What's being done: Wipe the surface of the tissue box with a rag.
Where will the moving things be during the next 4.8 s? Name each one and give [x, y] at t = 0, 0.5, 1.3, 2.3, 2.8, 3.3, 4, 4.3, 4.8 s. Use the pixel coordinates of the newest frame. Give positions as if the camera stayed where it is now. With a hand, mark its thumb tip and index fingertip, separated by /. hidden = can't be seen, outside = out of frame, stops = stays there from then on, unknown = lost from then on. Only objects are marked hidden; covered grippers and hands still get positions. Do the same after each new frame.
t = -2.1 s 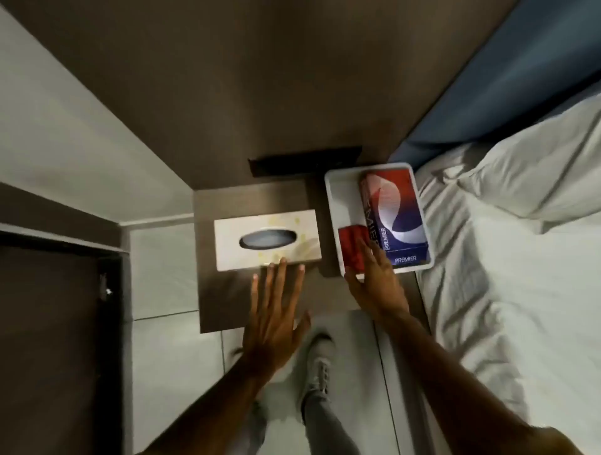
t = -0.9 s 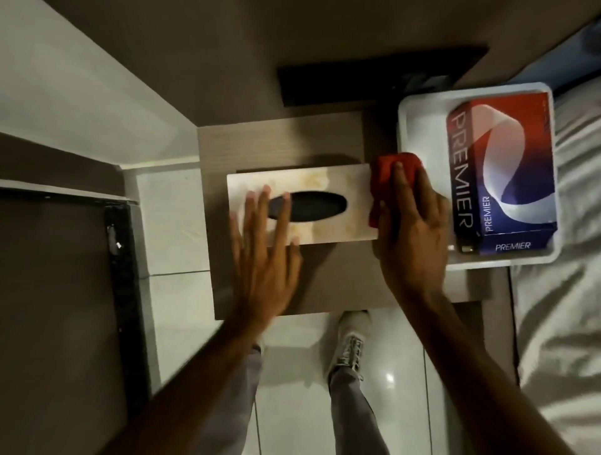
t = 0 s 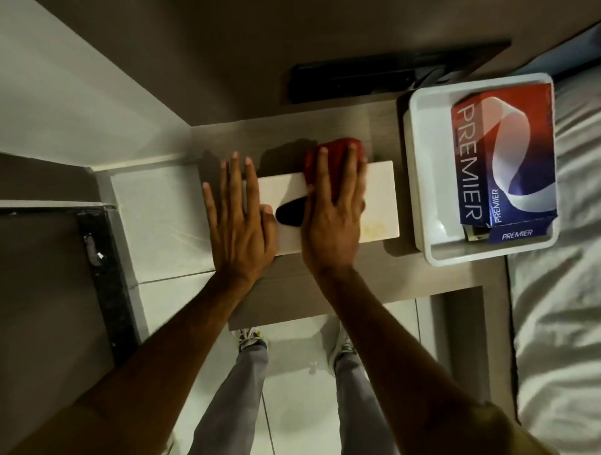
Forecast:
red rag: [334, 167] [290, 171] [303, 172] [329, 222] [310, 225] [354, 224] [314, 180] [341, 244] [446, 206]
left hand: [263, 204]/[243, 165] [265, 203]/[246, 165] [262, 203]/[247, 164] [263, 204]/[247, 165] [264, 204]/[249, 166] [265, 203]/[250, 165] [265, 204]/[249, 164] [266, 202]/[246, 163] [383, 294]/[383, 258]
right hand: [306, 194]/[326, 155] [285, 215]/[285, 167] [303, 218]/[294, 165] [320, 262]/[322, 213] [314, 274]/[306, 228] [355, 265]/[351, 219] [324, 229]/[308, 174] [366, 289]/[339, 242] [448, 224]/[461, 202]

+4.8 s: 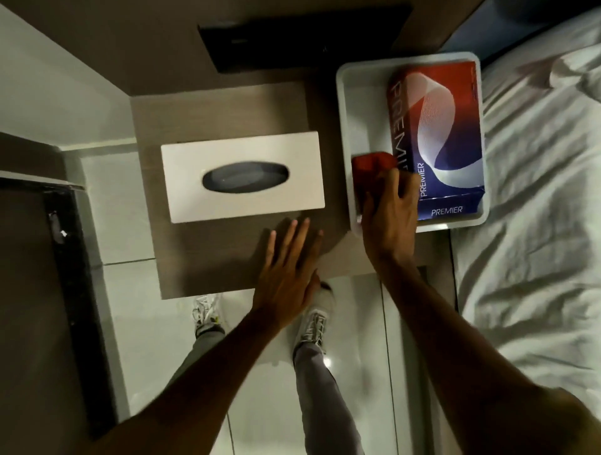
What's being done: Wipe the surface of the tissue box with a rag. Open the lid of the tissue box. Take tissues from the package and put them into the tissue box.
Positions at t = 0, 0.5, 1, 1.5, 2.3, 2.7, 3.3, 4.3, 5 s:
white tissue box lid with oval slot: [244, 177] [244, 177] [251, 179] [249, 179] [249, 175] [247, 176] [254, 257] [250, 251] [250, 251]
red and blue Premier tissue package: [438, 141] [438, 141] [438, 141] [438, 141] [438, 141] [438, 141] [438, 141] [438, 133] [476, 118]
left hand: [316, 269]/[315, 232] [272, 246]/[264, 219] [212, 172]/[173, 178] [213, 173]/[175, 168] [212, 172]/[179, 170] [207, 174]/[174, 165] [212, 263]/[186, 253] [409, 226]/[409, 202] [476, 151]/[456, 120]
right hand: [372, 195]/[386, 174] [321, 198]/[335, 177] [280, 174]/[326, 165] [278, 169]/[317, 166] [280, 167]/[314, 159] [279, 167]/[315, 161] [301, 249]/[319, 239] [415, 203]/[455, 164] [525, 125]/[528, 119]

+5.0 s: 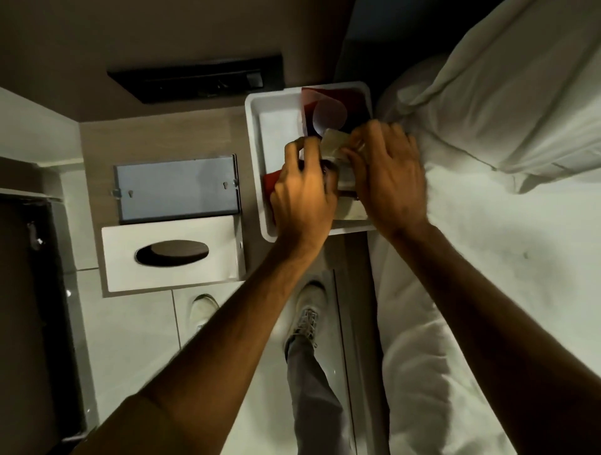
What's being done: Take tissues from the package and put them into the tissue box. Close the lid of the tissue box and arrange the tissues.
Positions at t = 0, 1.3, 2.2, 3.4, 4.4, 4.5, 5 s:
white tissue box lid with oval slot: [172, 253] [172, 253] [172, 253] [172, 253] [173, 252] [173, 252] [162, 186]
red and blue Premier tissue package: [338, 141] [365, 135] [349, 143] [324, 156] stops
stack of white tissues: hidden [351, 152] [355, 175] [153, 192] [162, 187] stops
left hand: [330, 168]/[313, 143] [332, 146]/[337, 114] [326, 159]/[320, 153] [120, 192]/[119, 181] [135, 247]/[119, 240] [133, 250]/[116, 240] [117, 181]/[90, 172]
right hand: [352, 148]/[360, 142] [363, 166]/[369, 134] [382, 202]/[367, 170] [188, 182]/[205, 171] [195, 244]/[236, 234] [195, 246]/[239, 233] [186, 177]/[237, 168]

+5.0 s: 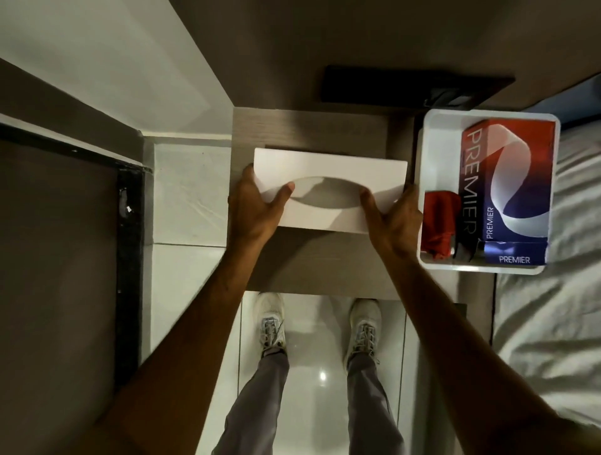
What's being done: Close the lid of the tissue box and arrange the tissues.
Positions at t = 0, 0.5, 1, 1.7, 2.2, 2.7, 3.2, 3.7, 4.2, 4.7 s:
stack of white tissues: [328, 192] [328, 192] [328, 192] [328, 192] [328, 192] [309, 192] [310, 192] [308, 192] [317, 193] [322, 192]
left hand: [293, 181]/[258, 164] [294, 177]/[262, 165] [293, 179]/[262, 165] [293, 189]/[260, 167] [293, 195]/[256, 165] [297, 214]/[273, 179] stops
right hand: [363, 188]/[404, 185] [360, 184]/[392, 181] [358, 182]/[393, 176] [354, 187]/[389, 178] [354, 176]/[391, 155] [318, 201]/[324, 194] [321, 186]/[323, 178] [312, 197]/[316, 190] [327, 184]/[332, 178] [345, 213]/[372, 182]

